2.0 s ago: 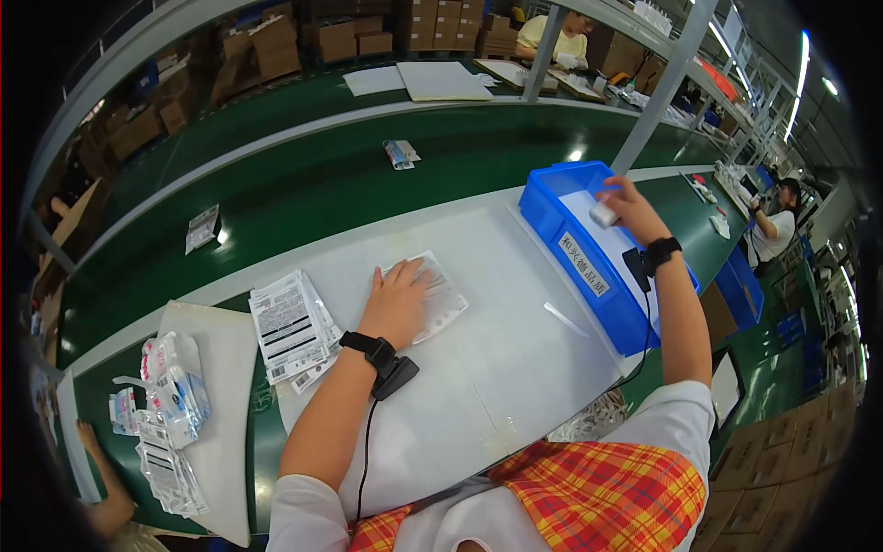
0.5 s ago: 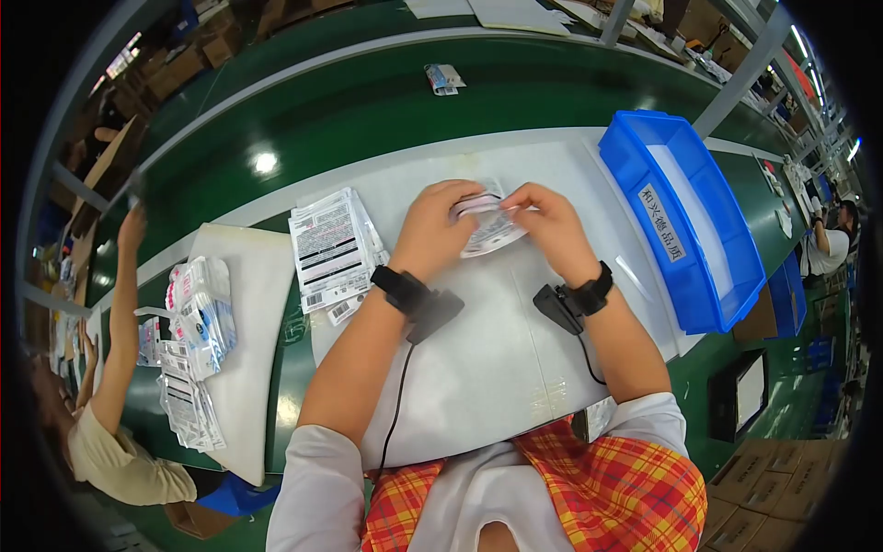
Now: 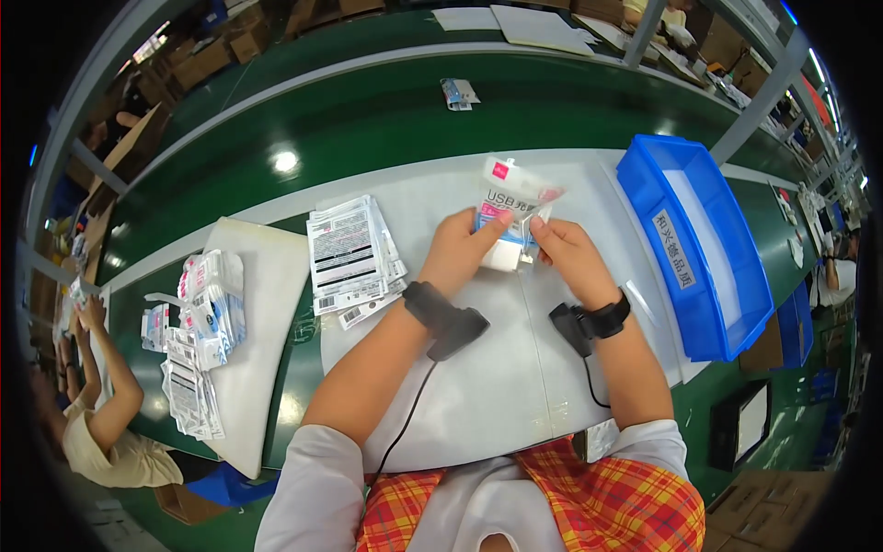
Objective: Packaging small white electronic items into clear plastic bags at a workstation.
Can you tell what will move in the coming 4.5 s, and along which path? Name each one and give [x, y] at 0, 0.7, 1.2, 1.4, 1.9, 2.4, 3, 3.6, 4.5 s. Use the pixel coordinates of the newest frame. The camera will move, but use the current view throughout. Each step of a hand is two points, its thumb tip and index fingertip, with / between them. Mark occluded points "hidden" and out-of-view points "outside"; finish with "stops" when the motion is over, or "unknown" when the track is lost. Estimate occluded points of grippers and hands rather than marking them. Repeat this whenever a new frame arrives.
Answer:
printed clear plastic bag: [513, 210] [510, 241] [508, 239] [511, 239] [519, 241] [511, 243] [506, 239] [376, 96] [376, 96]
printed clear plastic bag: [345, 255] [345, 255] [345, 255] [345, 255] [345, 255] [345, 255] [345, 255] [324, 264] [497, 234]
thin adhesive backing strip: hidden hidden hidden [506, 264] [681, 376] hidden hidden hidden hidden
left hand: [503, 214]/[502, 224] [492, 258]/[503, 255] [490, 267]/[512, 253] [490, 265]/[511, 253] [491, 275]/[511, 252] [497, 272]/[494, 250] [520, 280]/[504, 257] [533, 254]/[520, 228] [487, 242]/[502, 226]
right hand: [535, 222]/[523, 225] [537, 266]/[525, 262] [511, 287]/[511, 282] [509, 283]/[510, 279] [676, 395]/[681, 392] [666, 414]/[662, 421] [548, 236]/[557, 228] [348, 267]/[341, 248] [509, 260]/[494, 248]

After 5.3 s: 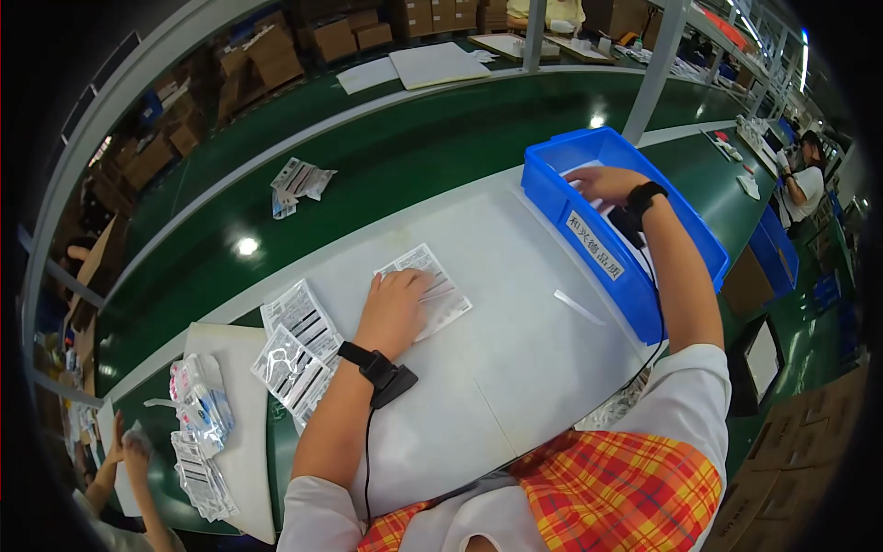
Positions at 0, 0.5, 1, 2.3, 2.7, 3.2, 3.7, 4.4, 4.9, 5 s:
printed clear plastic bag: [428, 290] [425, 292] [423, 295] [411, 272] [425, 277] [428, 269] [438, 287] [450, 286] [460, 285] [452, 289]
white USB charger: hidden [611, 157] [451, 259] [430, 296] [430, 312] [443, 301] hidden hidden hidden hidden
left hand: [418, 306]/[429, 274] [423, 303]/[436, 274] [434, 299]/[439, 274] [417, 265]/[422, 266] [404, 260]/[421, 277] [398, 258]/[412, 262] [433, 302]/[451, 289] [434, 308]/[449, 291] [449, 309]/[453, 290] [437, 316]/[439, 297]
right hand: [575, 203]/[564, 188] [617, 154]/[599, 129] [443, 286]/[448, 242] [479, 249]/[469, 244] [448, 270]/[442, 276] [458, 261]/[456, 268] [472, 317]/[460, 312] [510, 329]/[502, 326] [637, 431]/[648, 425] [645, 410]/[653, 411]

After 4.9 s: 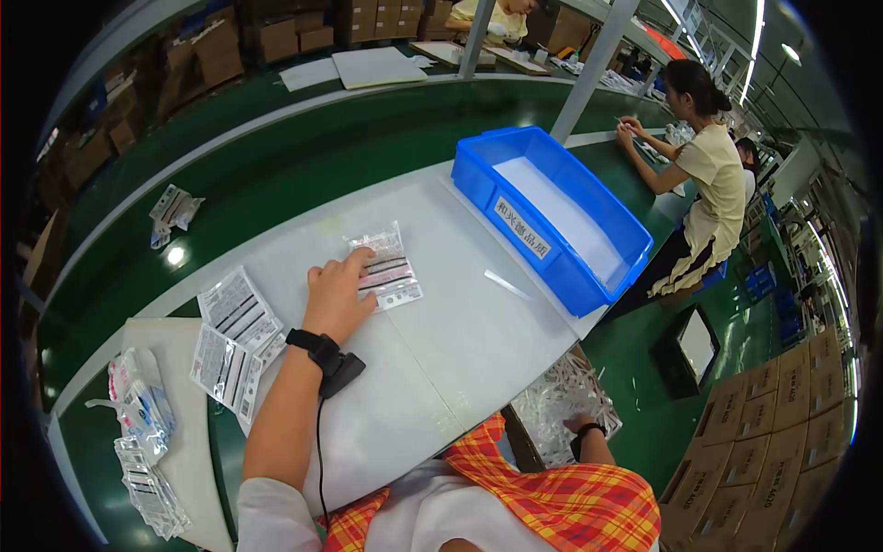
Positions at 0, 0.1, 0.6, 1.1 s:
printed clear plastic bag: [385, 268] [377, 272] [360, 271] [228, 205]
left hand: [374, 298]/[377, 280] [363, 306]/[363, 287] [383, 302]/[350, 275] [393, 279]/[363, 261]
right hand: [572, 411]/[582, 405] [577, 389]/[585, 390] [402, 256]/[406, 235] [225, 281]/[209, 252]

